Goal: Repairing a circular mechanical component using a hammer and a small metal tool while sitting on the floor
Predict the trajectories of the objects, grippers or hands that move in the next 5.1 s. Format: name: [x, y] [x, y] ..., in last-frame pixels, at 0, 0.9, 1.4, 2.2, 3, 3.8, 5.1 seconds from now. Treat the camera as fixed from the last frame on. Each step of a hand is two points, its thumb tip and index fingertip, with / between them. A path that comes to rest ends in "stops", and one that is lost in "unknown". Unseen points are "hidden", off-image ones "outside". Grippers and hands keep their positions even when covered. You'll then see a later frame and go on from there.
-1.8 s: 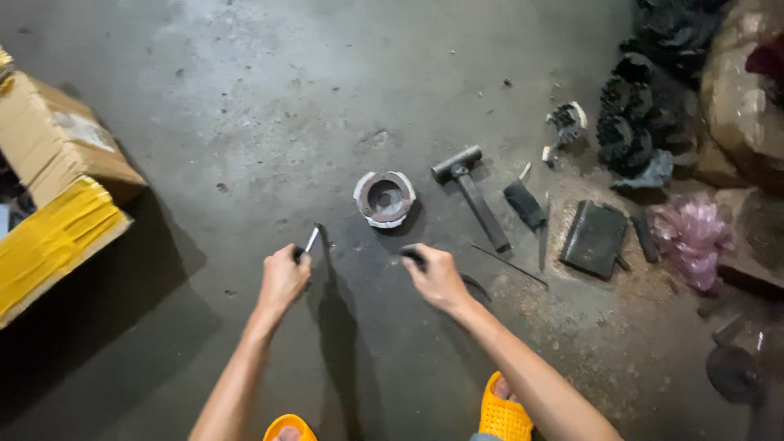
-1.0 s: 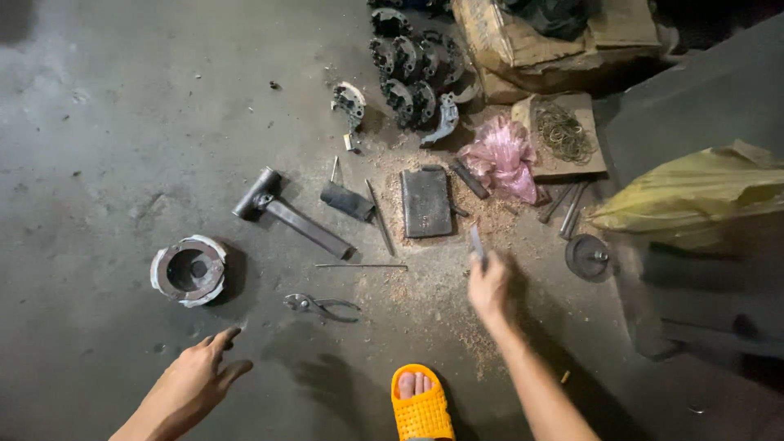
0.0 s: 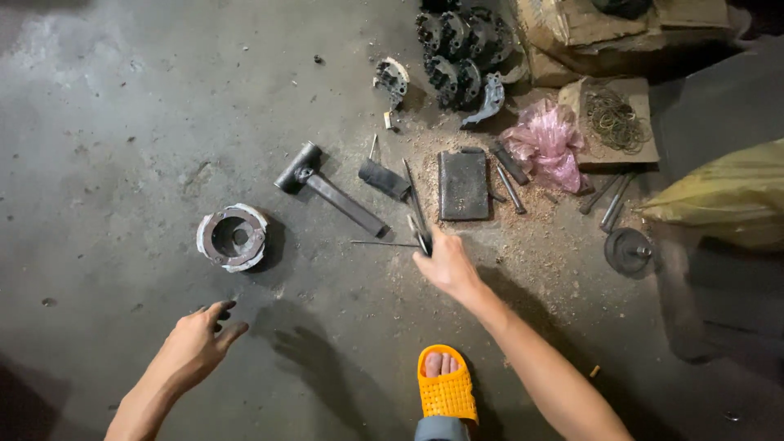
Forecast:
circular metal clutch assembly: [232, 236] [232, 236] [250, 295] outside outside outside hidden
metal pliers: [420, 235] [387, 258] [387, 258] hidden hidden hidden hidden
metal hammer: [330, 192] [353, 215] [405, 235] stops
left hand: [242, 329]/[230, 308] [242, 335]/[234, 322] [266, 336]/[219, 269] outside outside outside unknown
right hand: [423, 252]/[425, 253] [336, 254]/[360, 239] [377, 348]/[383, 346] outside outside outside unknown

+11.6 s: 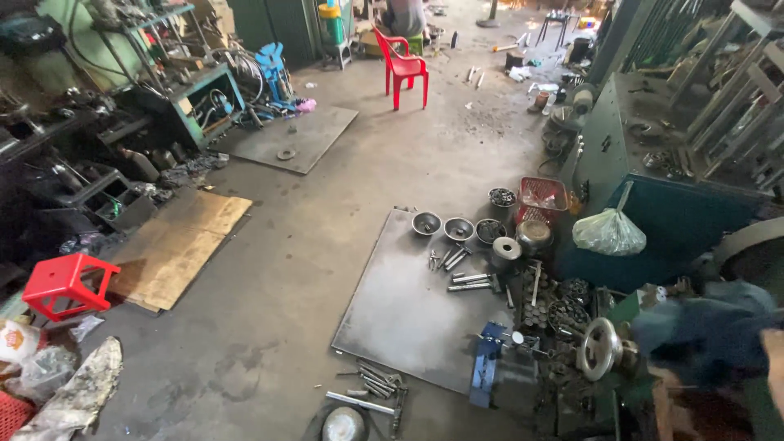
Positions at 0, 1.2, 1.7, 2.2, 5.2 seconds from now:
dark teal rag: hidden [337, 440] outside outside [406, 419]

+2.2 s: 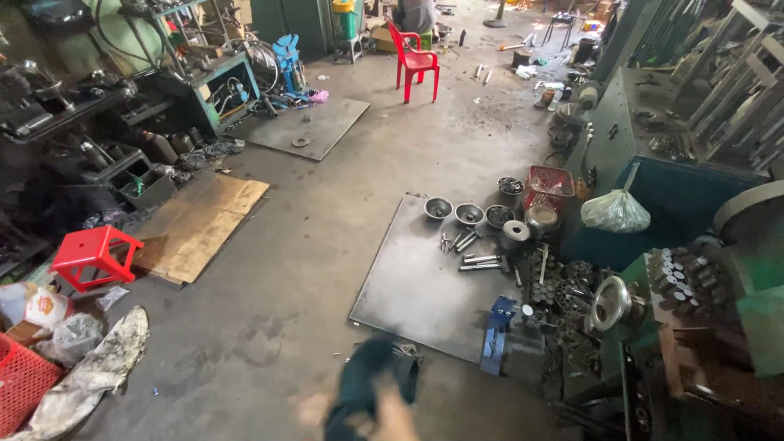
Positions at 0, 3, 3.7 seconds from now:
dark teal rag: [368, 386] [438, 365] [438, 335]
left hand: [301, 397]/[321, 363] [430, 401]/[431, 381] [435, 331]/[437, 339]
right hand: [376, 394]/[389, 363] [453, 374]/[455, 355] [501, 386]/[490, 366]

